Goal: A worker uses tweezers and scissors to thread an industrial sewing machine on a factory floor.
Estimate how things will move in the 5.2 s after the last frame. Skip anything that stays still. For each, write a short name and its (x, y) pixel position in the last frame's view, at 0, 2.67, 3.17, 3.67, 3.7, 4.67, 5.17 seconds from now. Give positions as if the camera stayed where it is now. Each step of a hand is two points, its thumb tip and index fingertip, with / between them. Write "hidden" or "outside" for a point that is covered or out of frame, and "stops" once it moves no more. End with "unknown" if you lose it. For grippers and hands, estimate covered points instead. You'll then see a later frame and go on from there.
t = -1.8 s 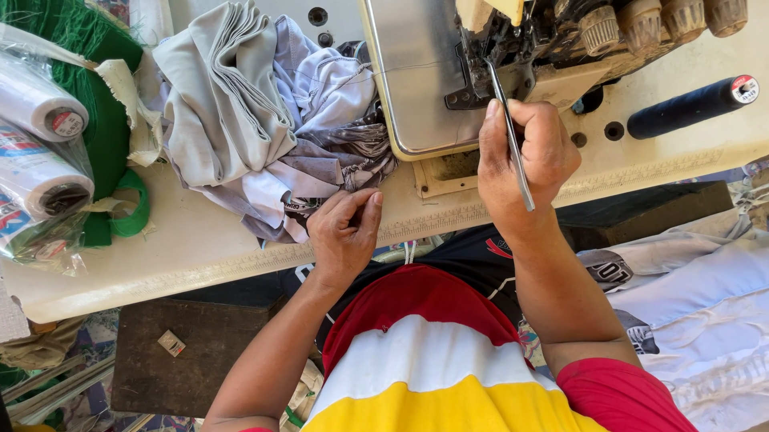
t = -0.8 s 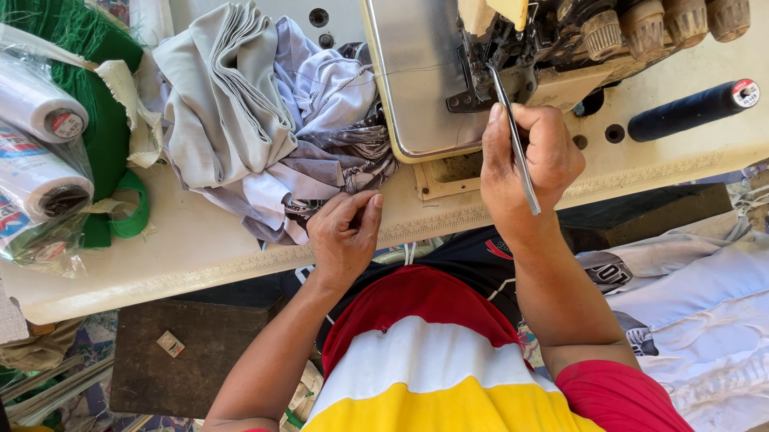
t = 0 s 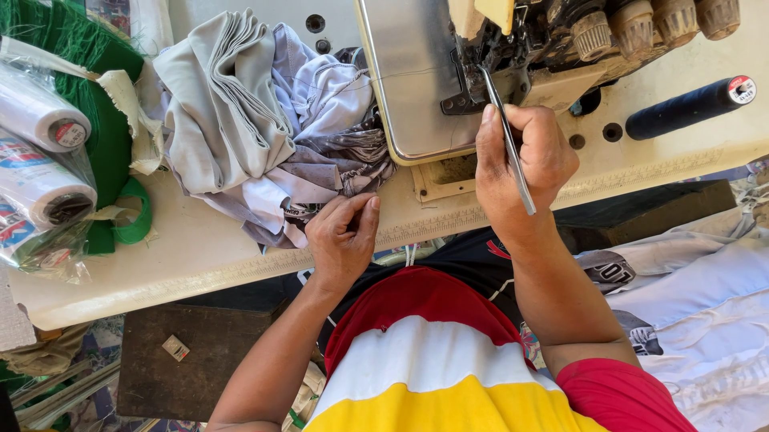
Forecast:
metal tweezers: (508, 140) (714, 50) stops
right hand: (498, 106)/(503, 118) (735, 96)/(734, 67) unknown

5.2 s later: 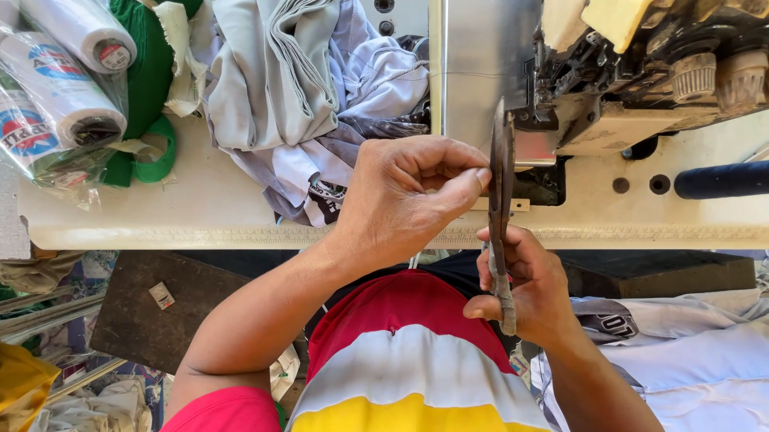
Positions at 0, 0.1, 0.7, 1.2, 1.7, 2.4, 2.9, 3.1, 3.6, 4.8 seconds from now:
metal tweezers: outside outside outside outside (721, 189) (555, 351) (584, 343) (662, 367) (614, 282) (605, 283)
scissors with cloth-wrapped handles: (500, 222) (509, 230) outside outside outside stops
left hand: (485, 173)/(496, 178) (493, 174)/(504, 176) (504, 144)/(510, 152) (500, 184)/(504, 177) (463, 176)/(477, 180) (513, 203)/(523, 208) (508, 194)/(524, 196) (515, 181)/(533, 177) (531, 189)/(548, 177) (531, 187)/(553, 181)
right hand: (468, 317)/(483, 238) (475, 323)/(482, 240) (730, 265)/outside outside (757, 267)/(768, 267) (494, 330)/(503, 303) (508, 315)/(525, 293) (573, 318)/(603, 297) (575, 244)/(589, 237) (572, 238)/(584, 231)

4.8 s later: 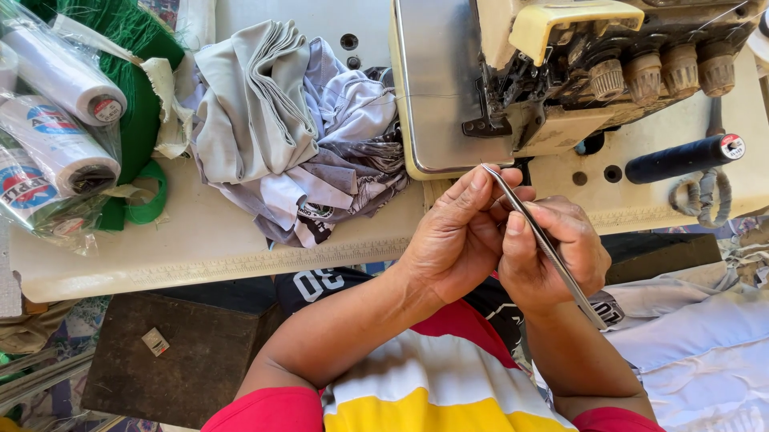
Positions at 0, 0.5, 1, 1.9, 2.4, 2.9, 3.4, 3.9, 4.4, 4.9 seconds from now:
metal tweezers: (544, 245) (524, 269) (507, 270) (528, 176) (526, 163) stops
left hand: (485, 180)/(503, 174) (430, 190)/(414, 155) (455, 177)/(464, 180) (407, 211)/(411, 203) (405, 208)/(411, 202) stops
right hand: (523, 219)/(534, 213) (501, 241)/(516, 235) (479, 238)/(490, 234) (524, 139)/(522, 148) (523, 126)/(521, 136) stops

